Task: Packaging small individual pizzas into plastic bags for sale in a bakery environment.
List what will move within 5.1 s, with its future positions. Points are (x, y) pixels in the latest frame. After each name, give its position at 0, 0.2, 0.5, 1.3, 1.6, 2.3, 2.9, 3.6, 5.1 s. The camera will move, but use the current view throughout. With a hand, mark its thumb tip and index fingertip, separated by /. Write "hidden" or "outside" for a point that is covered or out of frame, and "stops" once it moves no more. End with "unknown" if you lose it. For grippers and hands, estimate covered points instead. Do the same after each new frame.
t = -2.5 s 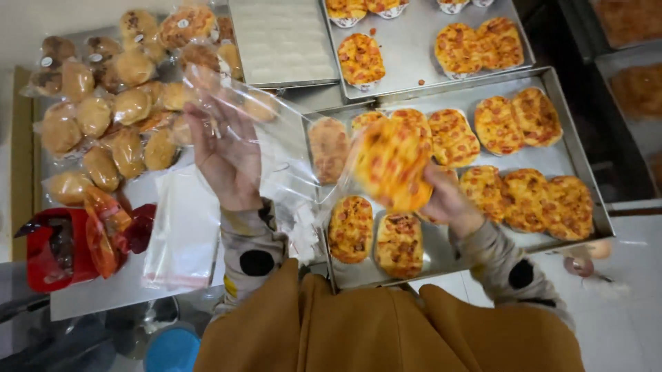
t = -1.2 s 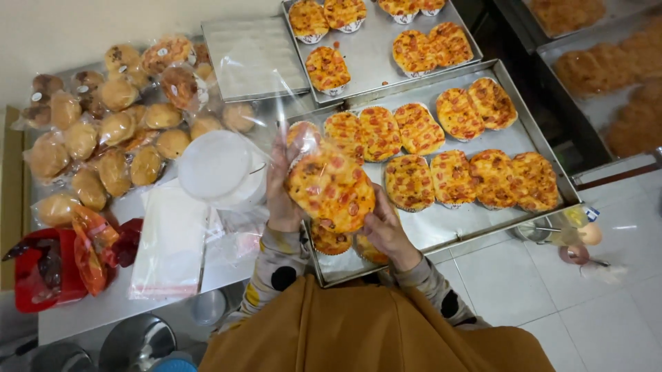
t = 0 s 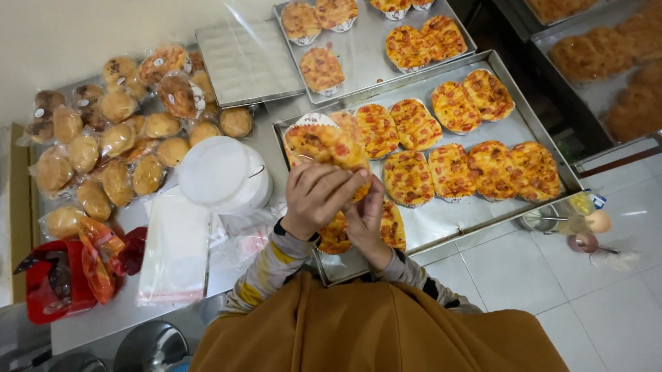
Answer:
small oval pizza in paper liner: (327, 153) (330, 156) (333, 154) (338, 200) (335, 205) (304, 173) (300, 124) (310, 196) (339, 189)
clear plastic bag: (316, 109) (322, 107) (313, 113) (326, 260) (330, 260) (310, 198) (303, 150) (312, 193) (336, 170)
left hand: (352, 180)/(362, 172) (321, 171)/(329, 170) (310, 178)/(318, 171) (266, 178)/(296, 172) (301, 200)/(299, 185) (252, 166)/(266, 167) (242, 128)/(252, 123) (264, 197)/(274, 197) (302, 142)/(309, 147)
right hand: (350, 199)/(366, 174) (354, 195)/(370, 167) (359, 192)/(373, 163) (350, 149)/(334, 148) (340, 153)/(332, 155) (355, 136)/(340, 132) (358, 89)/(356, 85) (367, 137)/(363, 134) (342, 179)/(350, 150)

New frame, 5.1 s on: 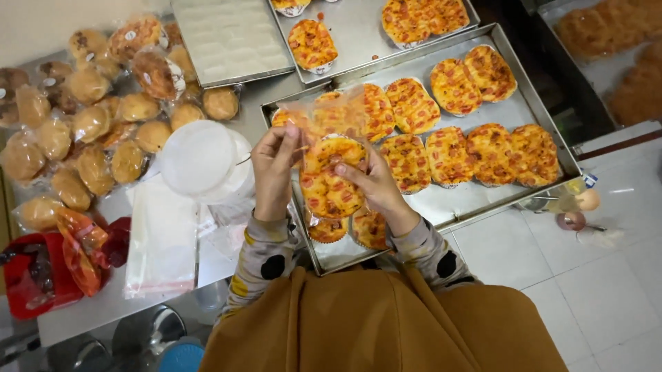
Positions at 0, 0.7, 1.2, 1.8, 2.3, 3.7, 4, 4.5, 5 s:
small oval pizza in paper liner: (333, 178) (319, 180) (314, 180) (294, 189) (181, 242) (48, 340) (22, 342) (62, 305) (63, 288)
clear plastic bag: (330, 157) (320, 168) (315, 173) (294, 184) (181, 234) (47, 333) (23, 331) (62, 299) (62, 287)
left hand: (293, 128)/(300, 133) (290, 147)/(293, 142) (300, 149)/(304, 145) (278, 162)/(281, 161) (139, 222)/(152, 215) (25, 313)/(27, 315) outside outside outside/(3, 287)
right hand: (336, 167)/(345, 134) (383, 176)/(357, 140) (326, 177)/(328, 160) (303, 183)/(313, 171) (221, 214)/(224, 179) (30, 319)/(22, 289) (157, 237)/(133, 226) (99, 269)/(100, 248) (88, 266)/(90, 250)

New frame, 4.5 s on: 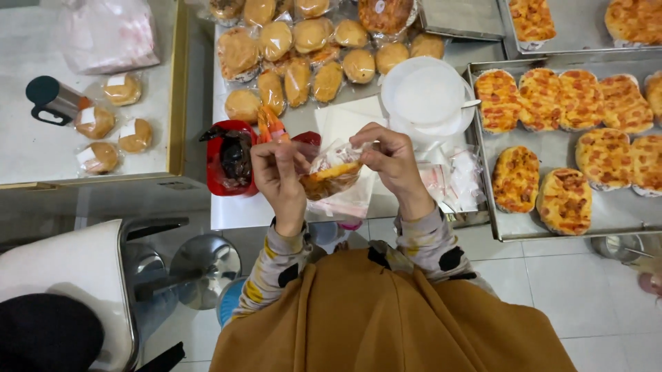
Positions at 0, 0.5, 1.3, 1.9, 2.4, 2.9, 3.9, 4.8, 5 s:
small oval pizza in paper liner: (331, 176) (327, 162) (337, 145) (339, 145) (339, 146) (339, 139) (318, 136) (380, 166) (394, 180)
clear plastic bag: (333, 169) (327, 161) (338, 152) (340, 148) (338, 148) (339, 140) (318, 135) (380, 166) (394, 180)
left hand: (277, 148)/(285, 150) (273, 139)/(282, 143) (314, 177)/(314, 181) (313, 165)/(312, 174) (313, 162)/(307, 166) (356, 174)/(357, 150) (276, 117)/(283, 110) (325, 152)/(337, 133) (379, 176)/(367, 163)
right hand: (361, 155)/(353, 137) (349, 150)/(346, 136) (368, 172)/(370, 169) (370, 162)/(370, 170) (364, 165)/(365, 170) (371, 163)/(369, 165) (376, 141)/(372, 127) (427, 126)/(409, 133) (440, 151)/(418, 138)

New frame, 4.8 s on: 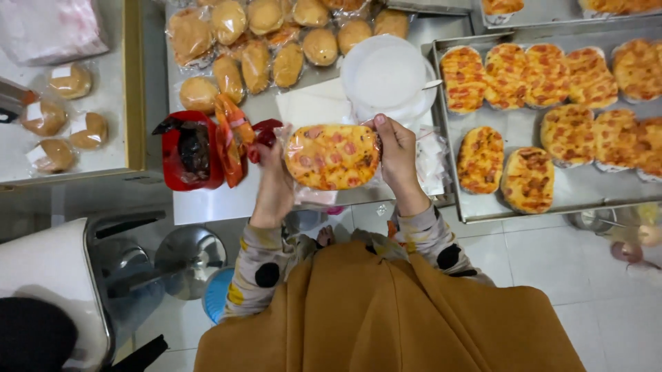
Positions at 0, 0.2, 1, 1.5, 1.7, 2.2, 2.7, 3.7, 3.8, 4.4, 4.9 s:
small oval pizza in paper liner: (332, 157) (345, 171) (295, 226) (104, 243) (50, 207) (115, 128) (246, 104) hidden hidden hidden hidden
clear plastic bag: (332, 157) (345, 171) (297, 225) (104, 243) (50, 207) (116, 128) (246, 105) hidden hidden hidden hidden
left hand: (270, 146)/(289, 124) (331, 168)/(323, 154) (262, 241)/(285, 224) (81, 272)/(93, 252) (30, 230)/(51, 219) (61, 145)/(84, 129) (126, 177)/(172, 160) (298, 101)/(293, 86) (289, 95)/(306, 65) (305, 181)/(302, 176) (311, 197)/(299, 182)
right hand: (378, 114)/(361, 122) (390, 140)/(373, 126) (352, 187)/(337, 177) (336, 175)/(330, 176) (323, 180)/(319, 182) (256, 161)/(259, 154) (260, 91)/(258, 101) (393, 169)/(404, 153) (398, 172)/(403, 160) (322, 180)/(321, 179) (316, 179)/(311, 173)

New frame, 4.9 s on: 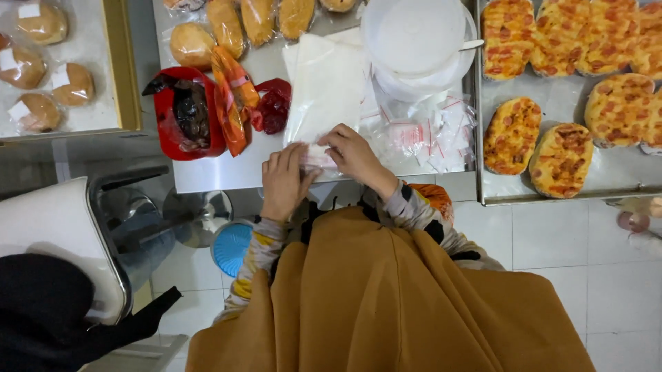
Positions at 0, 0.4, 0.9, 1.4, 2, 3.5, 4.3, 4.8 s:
clear plastic bag: (324, 101) (325, 104) (325, 99) (323, 94) (327, 109) (332, 7) (287, 80) (287, 111)
left hand: (319, 170)/(306, 153) (305, 164)/(302, 162) (311, 140)/(310, 139) (309, 143)/(303, 140) (295, 177)/(290, 100) (296, 81)/(291, 75) (256, 58)/(279, 64) (307, 104)/(315, 101)
right hand: (326, 151)/(321, 144) (323, 153)/(320, 138) (333, 151)/(332, 143) (351, 139)/(341, 122) (378, 123)/(369, 118) (450, 26)/(464, 13) (289, 90)/(289, 76) (311, 113)/(292, 114)

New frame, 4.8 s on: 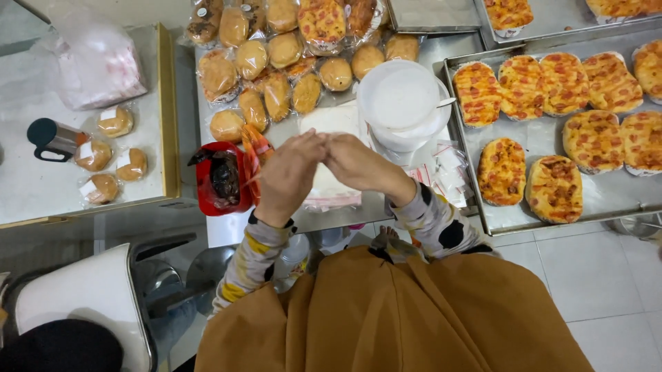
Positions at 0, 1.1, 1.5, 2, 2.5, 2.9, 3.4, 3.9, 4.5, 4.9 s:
clear plastic bag: (305, 155) (378, 148) (451, 156) (382, 189) (389, 170) (395, 152) (428, 59) (445, 73) (440, 84) (479, 33)
small oval pizza in paper liner: (508, 14) (508, 14) (508, 14) (508, 14) (506, 3) outside (551, 73) (513, 110) (507, 120) (510, 105)
left hand: (320, 148)/(326, 146) (372, 229)/(365, 221) (401, 129)/(386, 110) (337, 174)/(339, 163) unknown
right hand: (324, 156)/(308, 158) (362, 122)/(364, 83) (421, 165)/(408, 156) (510, 107)/(486, 94) (511, 3)/(521, 18) outside (612, 74)/(576, 48) (577, 117)/(547, 87) (565, 117)/(534, 113) (569, 119)/(544, 91)

